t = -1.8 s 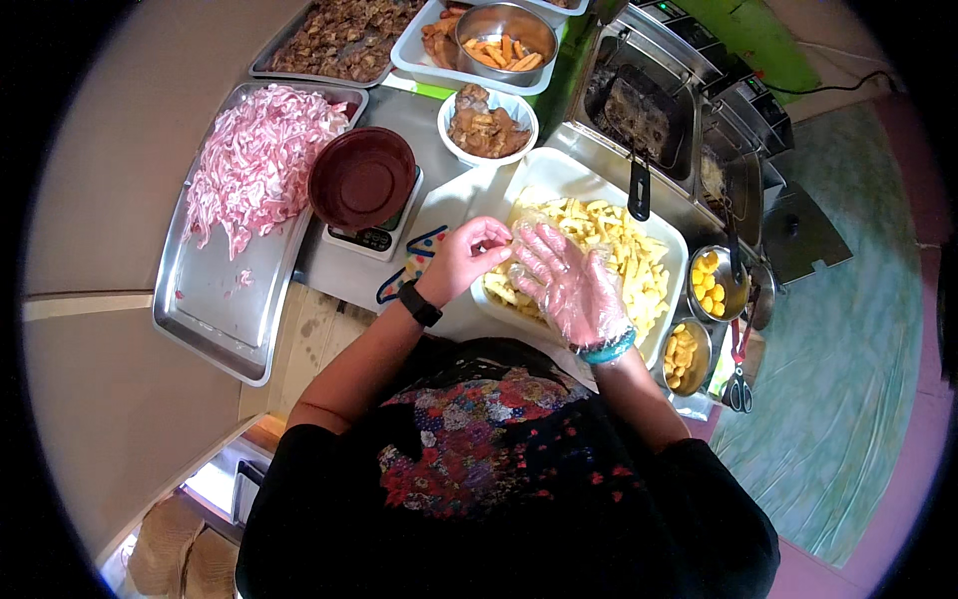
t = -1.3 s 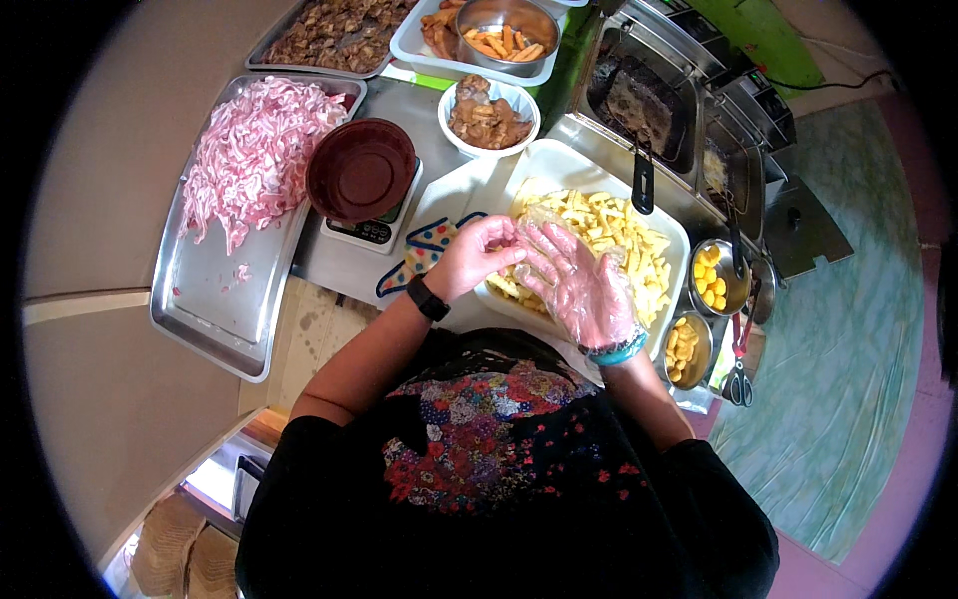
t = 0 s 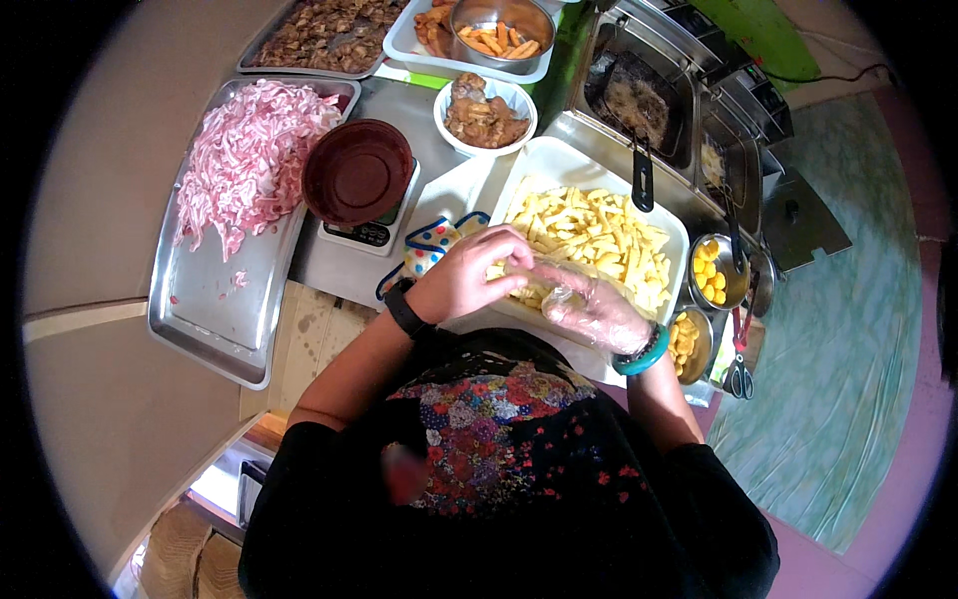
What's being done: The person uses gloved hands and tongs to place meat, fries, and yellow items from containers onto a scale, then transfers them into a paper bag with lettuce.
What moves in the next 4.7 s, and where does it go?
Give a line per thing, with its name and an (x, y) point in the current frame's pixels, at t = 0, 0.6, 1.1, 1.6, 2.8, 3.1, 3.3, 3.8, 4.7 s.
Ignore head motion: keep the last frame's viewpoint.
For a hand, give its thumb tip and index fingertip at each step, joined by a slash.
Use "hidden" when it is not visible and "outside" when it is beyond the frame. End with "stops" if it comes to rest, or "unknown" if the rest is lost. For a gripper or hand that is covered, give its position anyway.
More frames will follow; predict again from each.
clear plastic glove: (581, 299) (569, 296) (535, 287) (534, 253) hidden hidden hidden hidden (546, 248)
left hand: (521, 277)/(523, 266) (501, 252)/(496, 246) (478, 229)/(474, 221) (473, 220)/(474, 204) (214, 466)/(205, 463) (190, 562)/(185, 563) outside outside outside
right hand: (547, 318)/(536, 270) (572, 315)/(552, 266) (593, 364)/(575, 313) (553, 331)/(540, 293) (560, 264)/(570, 237) (550, 283)/(573, 281) (479, 291)/(492, 286) (417, 355)/(409, 347) (511, 389)/(512, 382)

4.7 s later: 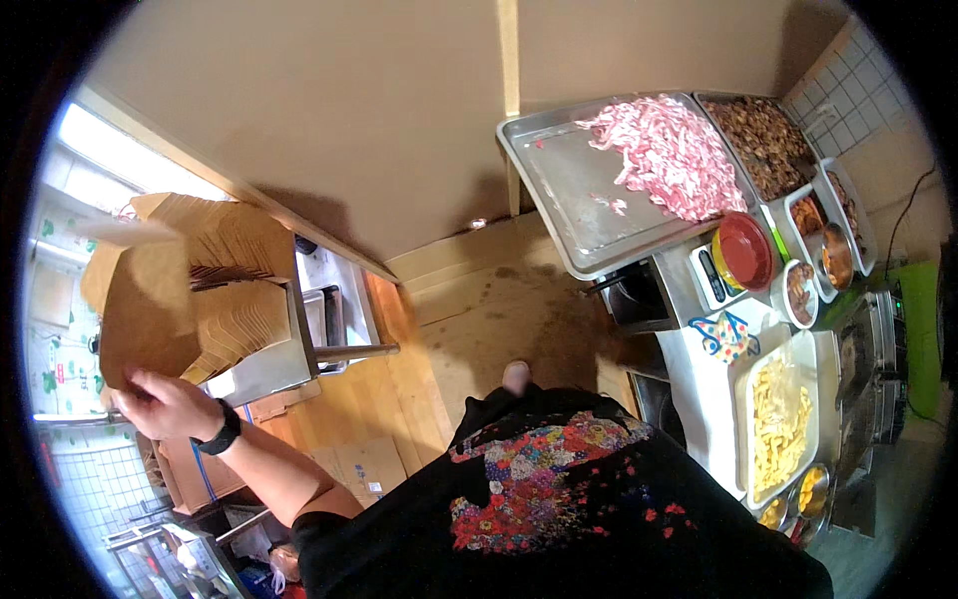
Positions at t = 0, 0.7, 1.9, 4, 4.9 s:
brown paper takeout box with lettuce: (147, 307) (774, 328) (818, 400) (732, 354) (737, 357)
left hand: (127, 370)/(116, 366) (728, 356)/(734, 354) (793, 456)/(804, 437) (698, 395)/(700, 385) (704, 395)/(704, 386)
right hand: (668, 458)/(666, 455) (670, 490)/(660, 488) (803, 446)/(811, 419) (824, 496)/(823, 479) (832, 483)/(829, 471)

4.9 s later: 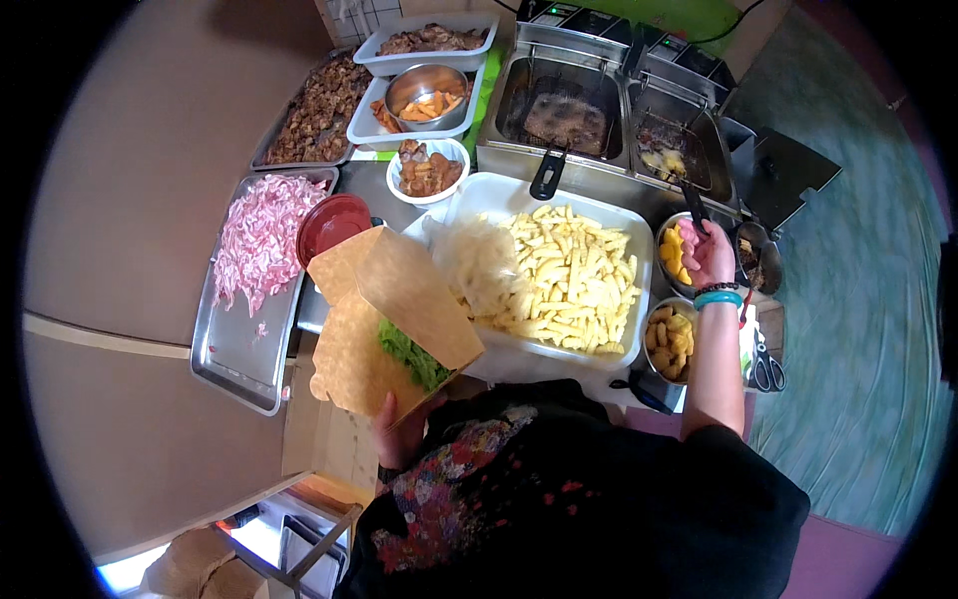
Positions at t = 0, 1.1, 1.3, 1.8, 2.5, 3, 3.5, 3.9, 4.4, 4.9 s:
brown paper takeout box with lettuce: (389, 326) (392, 323) (395, 319) (397, 318) (408, 313) stops
steel bowl of yellow pieces: (686, 252) (702, 248) (717, 247) (699, 249) (698, 261) stops
right hand: (705, 221)/(683, 220) (739, 248)/(745, 244) (754, 253)/(754, 255) (737, 259)/(736, 261) (739, 274)/(738, 274) (739, 271)/(738, 275) (734, 233)/(739, 231) (716, 259)/(708, 253) (711, 257)/(713, 256) (713, 270)/(716, 265)

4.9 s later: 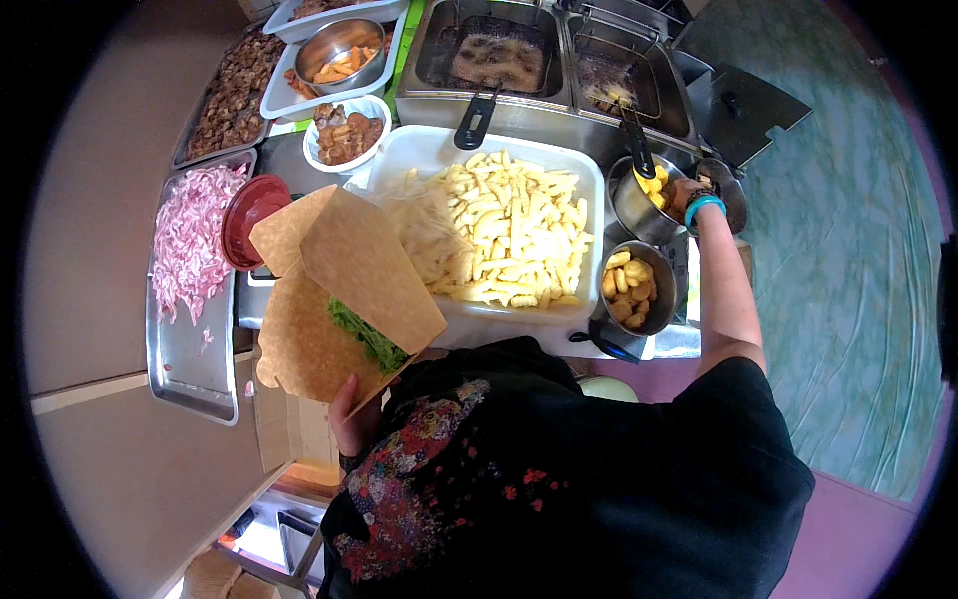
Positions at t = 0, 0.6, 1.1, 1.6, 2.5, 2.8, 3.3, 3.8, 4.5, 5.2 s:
right hand: (672, 209)/(675, 204) (675, 193)/(678, 196) (665, 183)/(666, 179) (660, 182)/(663, 173) (663, 180)/(666, 162) (672, 194)/(675, 191) (659, 187)/(660, 188) (667, 186)/(663, 175) (568, 290)/(581, 292) (644, 202)/(658, 199)

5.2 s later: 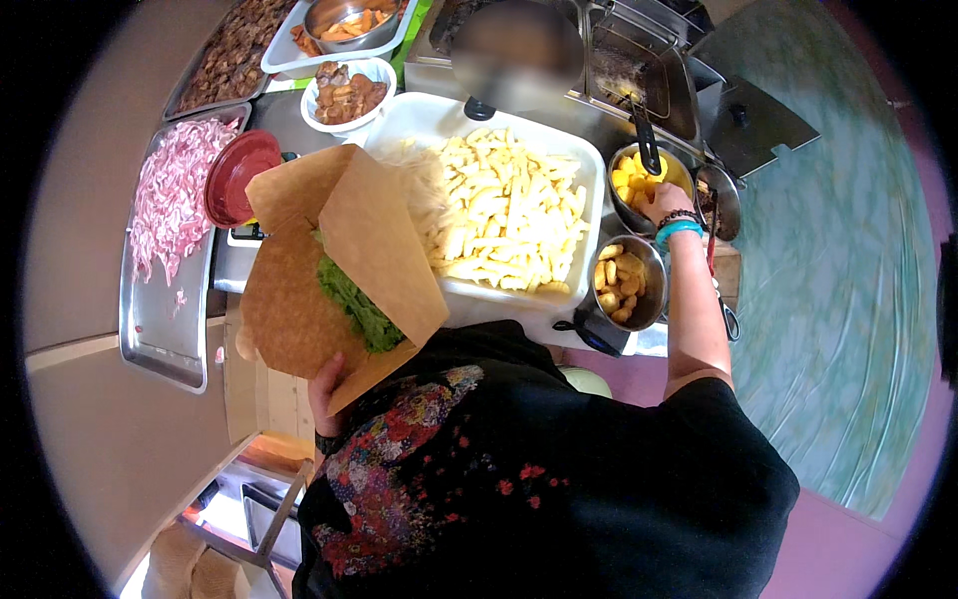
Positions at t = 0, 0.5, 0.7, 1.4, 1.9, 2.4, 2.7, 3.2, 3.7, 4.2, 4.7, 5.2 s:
left hand: (332, 357)/(340, 335) (333, 355)/(340, 333) (333, 353)/(339, 330) (333, 358)/(341, 337) (335, 351)/(346, 332) (336, 360)/(346, 341) (340, 363)/(347, 342) (342, 366)/(345, 345) (344, 371)/(348, 355) (342, 364)/(347, 348) (334, 355)/(341, 343) (336, 343)/(351, 334)
right hand: (641, 198)/(655, 196) (662, 190)/(665, 182) (664, 183)/(664, 181) (676, 181)/(677, 178) (525, 364)/(539, 366) (516, 343)/(515, 363) (510, 329)/(506, 340) (516, 299)/(522, 309) (479, 74)/(477, 74) (496, 82)/(496, 78) (500, 80)/(492, 86) (643, 139)/(642, 148)

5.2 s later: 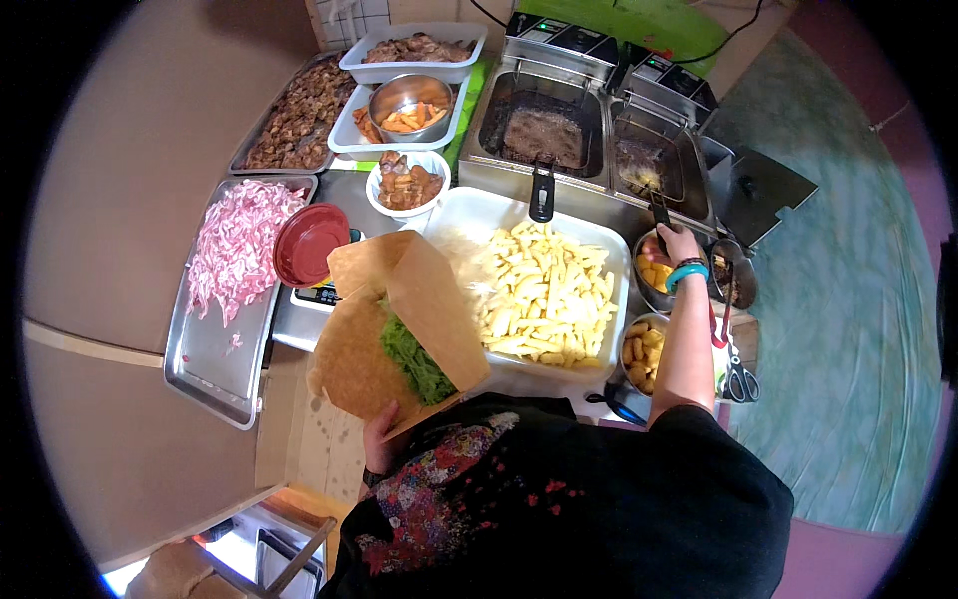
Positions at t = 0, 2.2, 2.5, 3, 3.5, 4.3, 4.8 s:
brown paper takeout box with lettuce: (400, 329) (401, 343) (405, 343) (402, 346) stops
right hand: (659, 222)/(660, 231) (568, 430)/(571, 437) (566, 423)/(557, 423) (559, 418)/(557, 412) (561, 418)/(557, 412) (559, 414)/(556, 415) (556, 408)/(555, 418)

